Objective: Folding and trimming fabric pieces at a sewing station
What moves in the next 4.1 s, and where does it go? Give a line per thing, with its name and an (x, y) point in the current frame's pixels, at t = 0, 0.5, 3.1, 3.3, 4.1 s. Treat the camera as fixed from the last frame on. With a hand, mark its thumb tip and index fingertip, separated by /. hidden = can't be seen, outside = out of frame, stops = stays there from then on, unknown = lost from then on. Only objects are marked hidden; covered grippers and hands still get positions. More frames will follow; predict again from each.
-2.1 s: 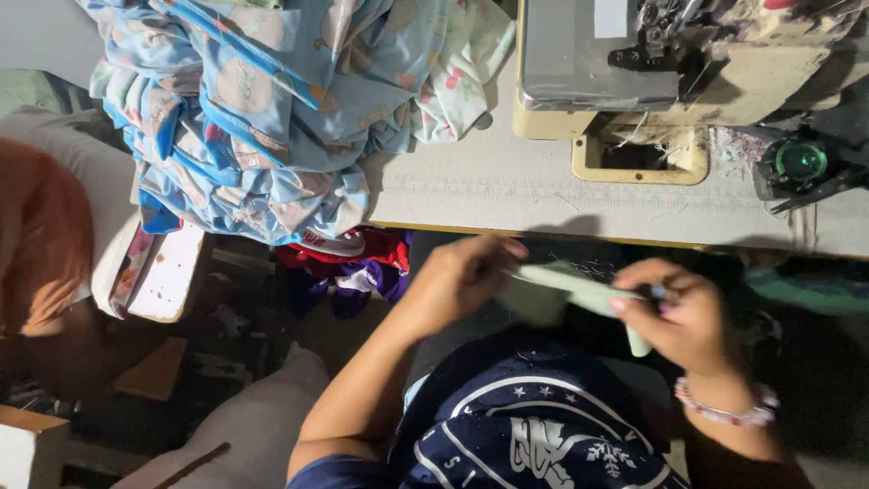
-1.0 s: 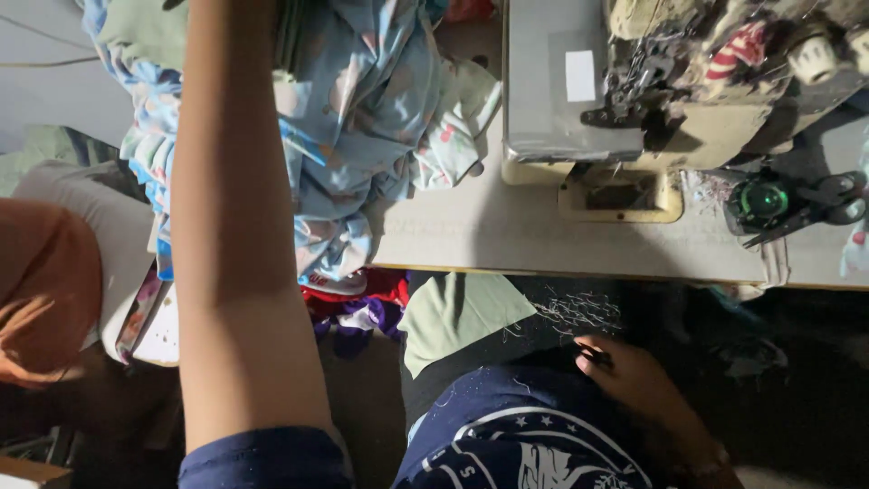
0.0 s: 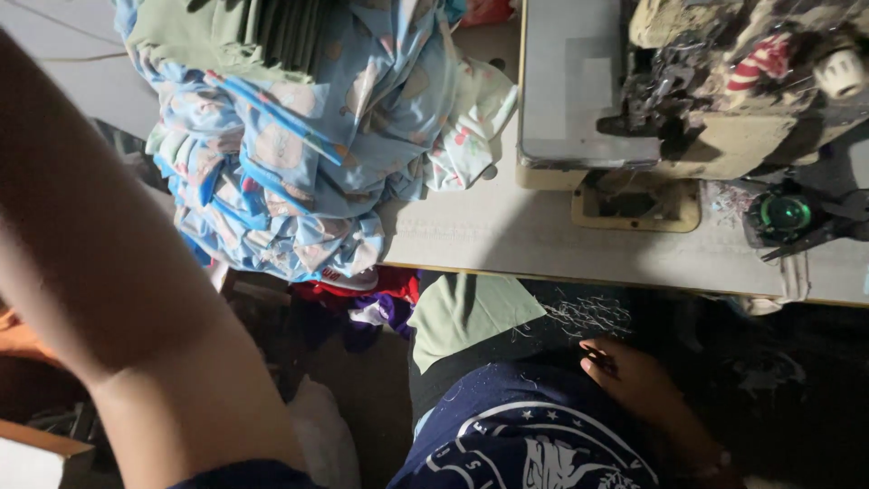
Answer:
stack of light green fabric pieces: hidden (383, 71) (501, 239) stops
left hand: (376, 120)/(397, 93) (363, 172)/(392, 142) unknown

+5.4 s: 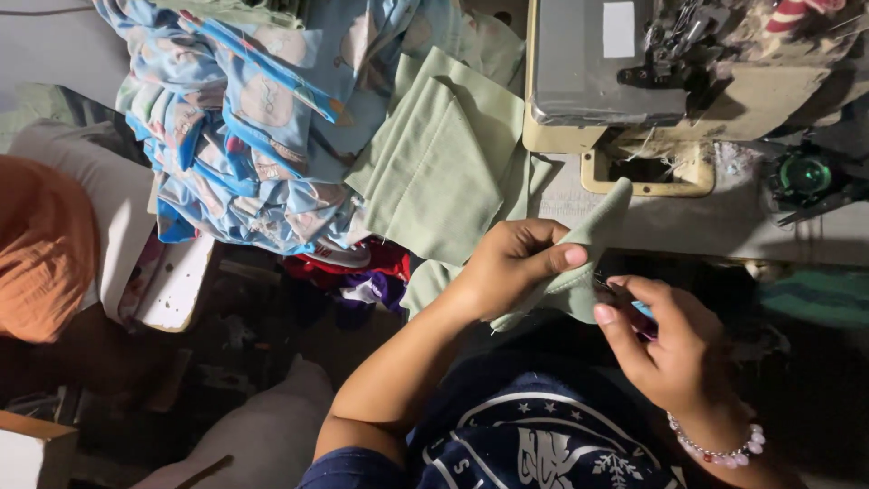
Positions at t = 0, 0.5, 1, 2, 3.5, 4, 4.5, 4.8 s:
light green fabric piece: (577, 261) (581, 263) (589, 263) (606, 294) (584, 278) (586, 278) (583, 277) (588, 284)
small thread snips: (625, 302) (615, 295) (622, 300) (707, 306) (632, 294) (682, 354) (661, 313) (630, 312)
left hand: (582, 253)/(571, 267) (591, 254)/(582, 266) (601, 257)/(589, 270) (596, 303)/(597, 311) (595, 271)/(585, 287) (593, 266)/(573, 284) (585, 261)/(560, 285) (594, 270)/(563, 294)
right hand: (608, 310)/(619, 282) (601, 305)/(611, 280) (609, 306)/(615, 287) (658, 306)/(681, 264) (615, 297)/(630, 290) (640, 339)/(655, 324) (627, 310)/(648, 274) (611, 312)/(622, 304)

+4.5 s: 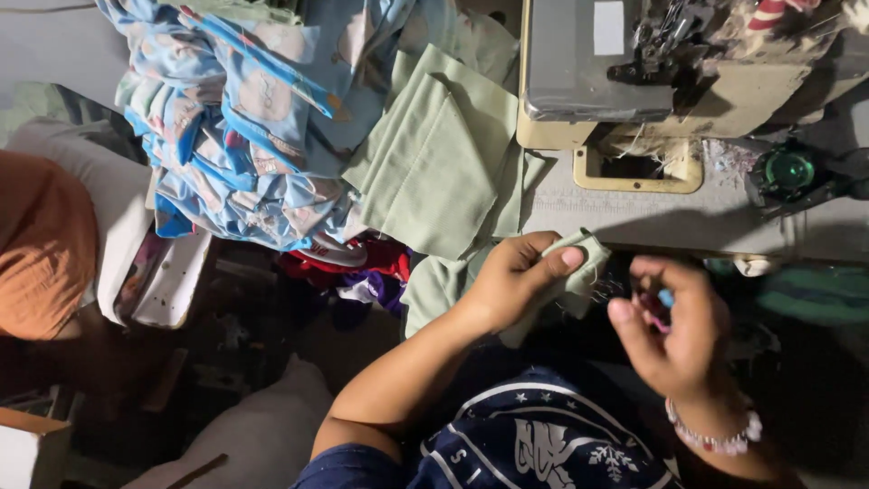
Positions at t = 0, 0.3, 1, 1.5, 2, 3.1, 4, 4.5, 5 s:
light green fabric piece: (577, 269) (582, 276) (587, 272) (588, 274) (597, 329) (574, 330) (596, 295) (563, 304) (573, 298)
small thread snips: (653, 304) (623, 303) (621, 295) (622, 299) (646, 346) hidden (697, 280) (681, 312) (623, 315)
left hand: (579, 253)/(554, 278) (587, 261)/(557, 286) (595, 265)/(574, 290) (595, 265)/(574, 290) (613, 281)/(592, 306) (610, 302)/(589, 324) (579, 285)/(555, 306) (579, 267)/(549, 289) (590, 266)/(556, 290)
right hand: (620, 302)/(640, 266) (604, 304)/(615, 296) (608, 303)/(620, 296) (607, 303)/(619, 291) (630, 350)/(652, 339) (622, 341)/(607, 355) (654, 273)/(668, 283) (653, 296)/(666, 279) (601, 317)/(615, 304)

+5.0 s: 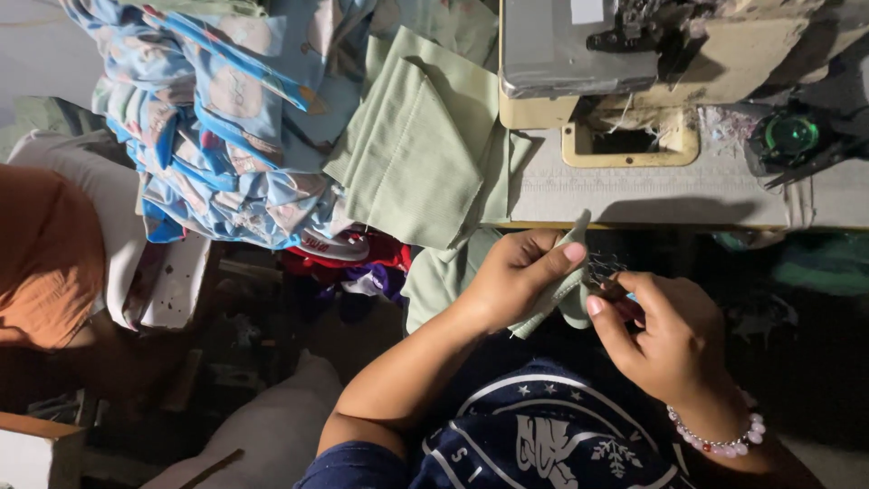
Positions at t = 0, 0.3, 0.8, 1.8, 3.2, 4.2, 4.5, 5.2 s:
light green fabric piece: (565, 283) (572, 276) (544, 266) (537, 286) (578, 290) (513, 295) (479, 278) (448, 285)
small thread snips: (618, 297) (618, 294) (606, 292) (597, 295) hidden hidden (558, 270) (505, 288)
left hand: (580, 249)/(546, 276) (588, 253)/(556, 280) (568, 230)/(543, 262) (572, 246)/(549, 273) (615, 258)/(585, 282) (529, 313)/(523, 292) (425, 274)/(438, 261) (429, 330)/(427, 320)
right hand: (595, 301)/(609, 287) (597, 299)/(611, 287) (595, 316)/(610, 309) (578, 294)/(592, 282) (630, 296)/(624, 312) (560, 318)/(575, 310) (550, 270)/(543, 258) (511, 289)/(501, 279)

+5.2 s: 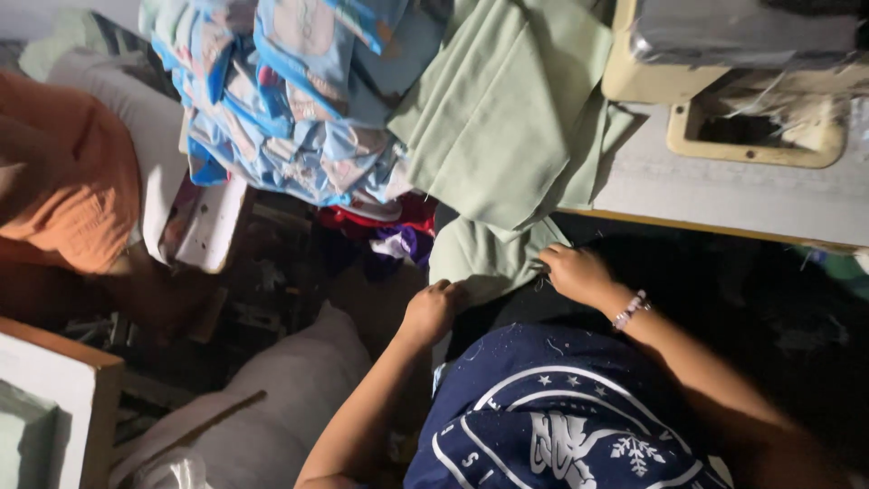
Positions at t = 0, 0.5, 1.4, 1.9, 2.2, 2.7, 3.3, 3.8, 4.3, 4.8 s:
light green fabric piece: (492, 122) (496, 112) (624, 261) (630, 262) (641, 262) (663, 276) (640, 266) (630, 271) stops
small thread snips: (546, 269) (610, 292) (740, 260) (658, 289) (661, 292) (753, 310) (702, 294) (691, 279) stops
left hand: (462, 301)/(460, 291) (489, 138)/(469, 123) (618, 267)/(570, 269) (645, 258)/(601, 273) (651, 258)/(595, 269) (655, 282)/(632, 290) (653, 253)/(628, 271) (649, 256)/(646, 268) (655, 255)/(649, 269) (658, 256)/(648, 271)
right hand: (553, 271)/(543, 259) (601, 305)/(605, 284) (687, 249)/(724, 220) (645, 301)/(657, 278) (648, 299)/(662, 280) (708, 301)/(734, 264) (680, 293)/(696, 273) (674, 282)/(693, 273) stops

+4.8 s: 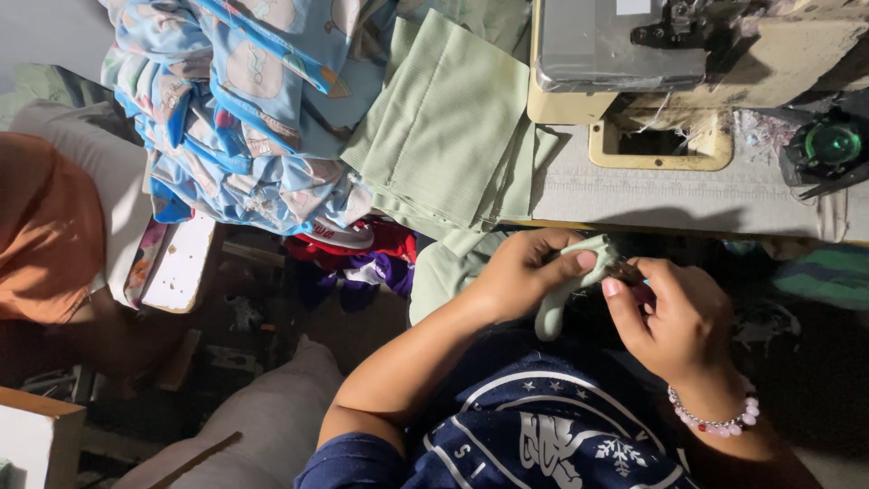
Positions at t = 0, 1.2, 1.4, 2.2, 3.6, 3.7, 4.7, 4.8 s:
light green fabric piece: (577, 274) (576, 276) (585, 287) (583, 287) (571, 282) (591, 279) (634, 291) (629, 283)
small thread snips: (629, 276) (622, 282) (628, 296) (673, 270) (692, 283) (693, 284) (780, 272) (804, 269)
left hand: (592, 257)/(587, 272) (594, 255)/(576, 275) (600, 264)/(592, 281) (591, 263)/(579, 280) (599, 273)/(576, 292) (597, 266)/(580, 289) (590, 265)/(559, 281) (591, 262)/(564, 283)
right hand: (614, 282)/(628, 272) (607, 287)/(622, 283) (608, 291)/(622, 284) (630, 253)/(636, 272) (630, 300)/(611, 312) (677, 276)/(660, 288) (742, 265)/(740, 276) (765, 254)/(742, 271)

